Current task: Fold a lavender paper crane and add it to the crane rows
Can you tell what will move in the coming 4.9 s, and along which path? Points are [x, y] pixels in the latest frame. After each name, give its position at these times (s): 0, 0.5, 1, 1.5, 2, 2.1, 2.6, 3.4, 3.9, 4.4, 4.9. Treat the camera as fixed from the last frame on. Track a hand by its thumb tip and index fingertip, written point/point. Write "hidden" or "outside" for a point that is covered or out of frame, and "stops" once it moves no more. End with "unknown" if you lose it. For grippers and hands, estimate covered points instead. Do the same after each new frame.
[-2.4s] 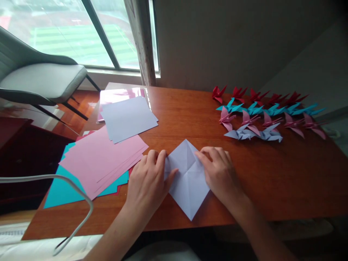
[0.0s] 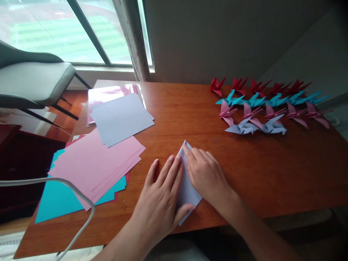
creased lavender origami paper: [185, 183] [186, 184] [185, 184] [186, 183] [190, 182] [190, 183] [192, 179] [192, 178] [193, 178] [193, 177] [191, 181]
right hand: [188, 161]/[184, 146] [188, 157]/[184, 143] [187, 158]/[183, 143] [186, 158]/[183, 143] [182, 150]/[184, 145] [180, 151]/[184, 143] [185, 135]/[191, 137] [174, 156]/[176, 142] [182, 142]/[185, 132] [177, 154]/[181, 137] [195, 129]/[194, 130]

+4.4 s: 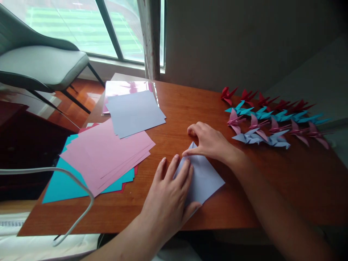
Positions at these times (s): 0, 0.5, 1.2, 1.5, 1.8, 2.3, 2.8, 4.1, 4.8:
creased lavender origami paper: [199, 178] [197, 181] [186, 205] [189, 199] [191, 210] [193, 196] [192, 197] [187, 199] [186, 199]
left hand: [203, 202]/[194, 167] [194, 191]/[193, 166] [168, 175]/[171, 159] [173, 174]/[171, 156] [179, 174]/[185, 155] [180, 179]/[182, 165] [182, 177]/[186, 157] [183, 172]/[186, 153] [184, 172]/[185, 152]
right hand: [184, 154]/[190, 137] [204, 132]/[202, 133] [214, 174]/[213, 170] [210, 184]/[209, 169] [215, 184]/[215, 163] [210, 178]/[212, 180] [210, 185]/[211, 189] [205, 196]/[191, 186] [202, 198]/[189, 187]

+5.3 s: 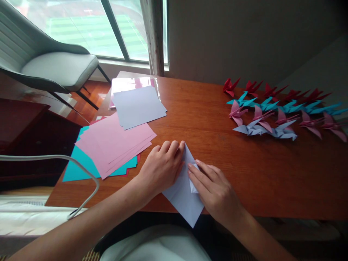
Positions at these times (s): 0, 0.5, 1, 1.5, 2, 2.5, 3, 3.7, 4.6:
left hand: [182, 161]/[184, 142] [179, 165]/[184, 151] [180, 176]/[190, 164] [182, 180]/[191, 167] stops
right hand: [198, 183]/[188, 173] [199, 182]/[187, 172] [197, 183]/[187, 173] [200, 189]/[192, 171] [187, 145]/[189, 149] [186, 141]/[190, 145] [193, 161]/[198, 159] [184, 134]/[189, 137] [186, 142]/[192, 142]

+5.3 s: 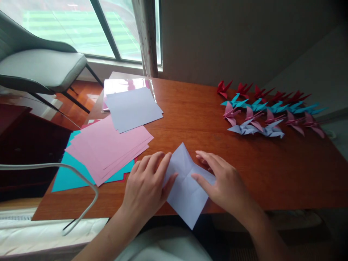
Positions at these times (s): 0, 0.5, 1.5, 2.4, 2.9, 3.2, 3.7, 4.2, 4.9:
creased lavender origami paper: [186, 183] [192, 182] [190, 184] [193, 186] [193, 187] [193, 187] [198, 183] [190, 184] [193, 187]
left hand: [175, 172]/[171, 154] [174, 170]/[172, 160] [178, 179]/[181, 157] [197, 195]/[192, 166] [199, 196]/[192, 167] [196, 195]/[191, 166] [174, 188]/[184, 162] [165, 188]/[172, 163] [166, 188]/[174, 165]
right hand: [195, 173]/[196, 154] [208, 160]/[204, 153] [188, 162]/[185, 147] [189, 162]/[183, 147] [190, 160]/[185, 145] [190, 160]/[184, 144] [190, 145]/[187, 140] [194, 142]/[194, 143] [197, 145]/[198, 146]

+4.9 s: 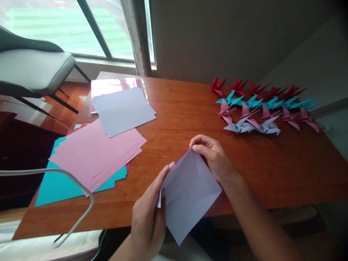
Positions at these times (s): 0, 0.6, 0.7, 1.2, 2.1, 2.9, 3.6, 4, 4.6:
creased lavender origami paper: [188, 193] [191, 186] [195, 185] [196, 191] [195, 191] [197, 191] [199, 189] stops
left hand: [160, 196]/[167, 171] [168, 192]/[177, 165] [171, 191]/[186, 166] [186, 197]/[192, 172] [191, 201]/[191, 173] [196, 208]/[194, 178] [194, 208]/[195, 179] stops
right hand: [192, 147]/[192, 148] [194, 149]/[192, 149] [194, 147]/[192, 149] [194, 157]/[189, 145] [193, 158]/[187, 147] [194, 160]/[187, 146] [194, 155]/[189, 143] [188, 146]/[191, 148] [188, 145]/[192, 148]

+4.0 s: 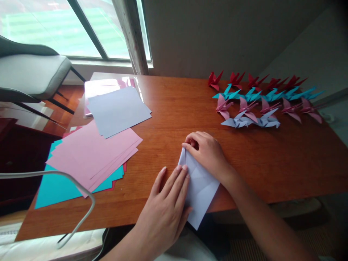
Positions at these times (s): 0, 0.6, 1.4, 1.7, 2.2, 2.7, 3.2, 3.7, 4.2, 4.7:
right hand: [185, 144]/[188, 146] [185, 142]/[188, 145] [187, 138]/[187, 142] [181, 157]/[184, 142] [181, 159]/[181, 140] [187, 137]/[186, 137] [182, 154]/[181, 139] [179, 161]/[179, 137] [180, 156]/[179, 135] [185, 142]/[182, 133]

